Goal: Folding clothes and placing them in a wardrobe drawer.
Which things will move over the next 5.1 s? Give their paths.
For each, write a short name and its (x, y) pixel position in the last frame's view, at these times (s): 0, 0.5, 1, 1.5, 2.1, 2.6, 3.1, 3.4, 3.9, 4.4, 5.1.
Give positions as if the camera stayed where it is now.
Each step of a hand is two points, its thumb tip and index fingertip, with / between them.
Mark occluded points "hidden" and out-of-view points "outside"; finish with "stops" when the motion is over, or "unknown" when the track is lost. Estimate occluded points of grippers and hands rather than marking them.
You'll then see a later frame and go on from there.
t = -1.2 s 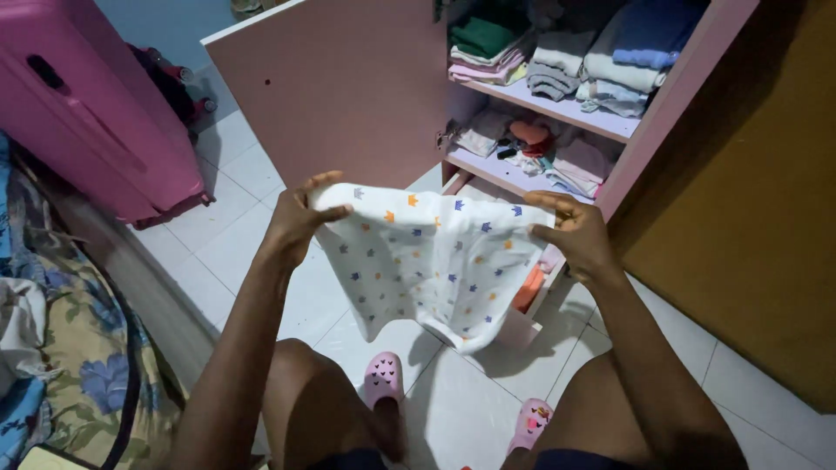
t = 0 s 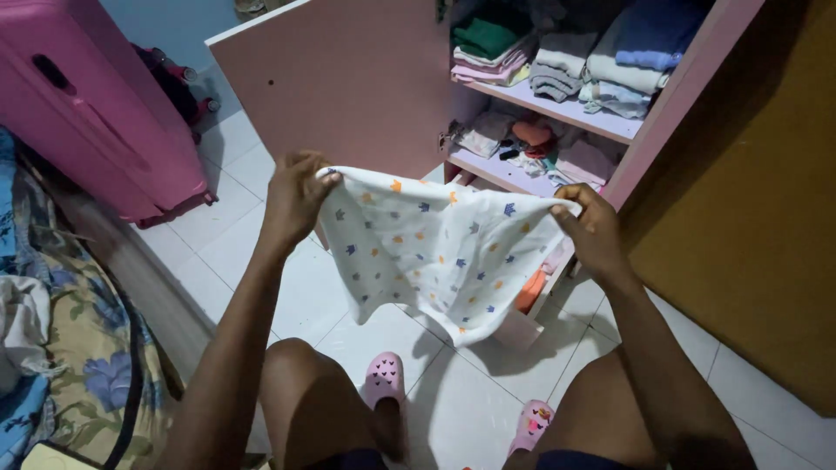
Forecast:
white cloth with crown print: (438, 251) (447, 257) (443, 240) (406, 243) (427, 268) (451, 242) (432, 279) (447, 275) (485, 275) (457, 262) (439, 269)
left hand: (338, 176)/(329, 171) (327, 152)/(341, 167) (345, 151)/(364, 165) (392, 140)/(405, 163) (395, 163)/(406, 172) (357, 152)/(370, 170) (356, 148)/(371, 166) (328, 163)/(345, 173) (385, 269)/(386, 238) (379, 257)/(387, 237) (351, 227)/(357, 224)
right hand: (551, 209)/(553, 203) (572, 181)/(560, 179) (584, 185)/(571, 186) (507, 223)/(524, 195) (496, 243)/(503, 220) (549, 239)/(551, 235) (533, 294)/(521, 282) (528, 288)/(511, 272) (560, 207)/(542, 201) (568, 217)/(548, 217) (547, 243)/(543, 203)

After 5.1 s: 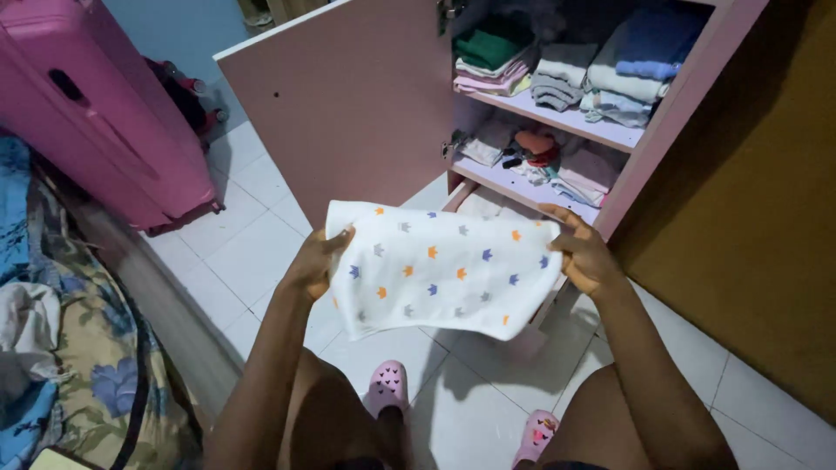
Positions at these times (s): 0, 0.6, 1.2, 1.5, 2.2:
white cloth with crown print: (441, 270) (444, 267) (454, 265) (458, 267) (468, 264)
left hand: (355, 230)/(361, 227) (376, 265)/(363, 225) (373, 259)/(349, 206) (363, 261)/(356, 227) (421, 255)/(442, 283)
right hand: (548, 245)/(544, 206) (528, 276)/(523, 227) (540, 259)/(542, 232) (542, 249)/(545, 234) (489, 252)/(492, 226)

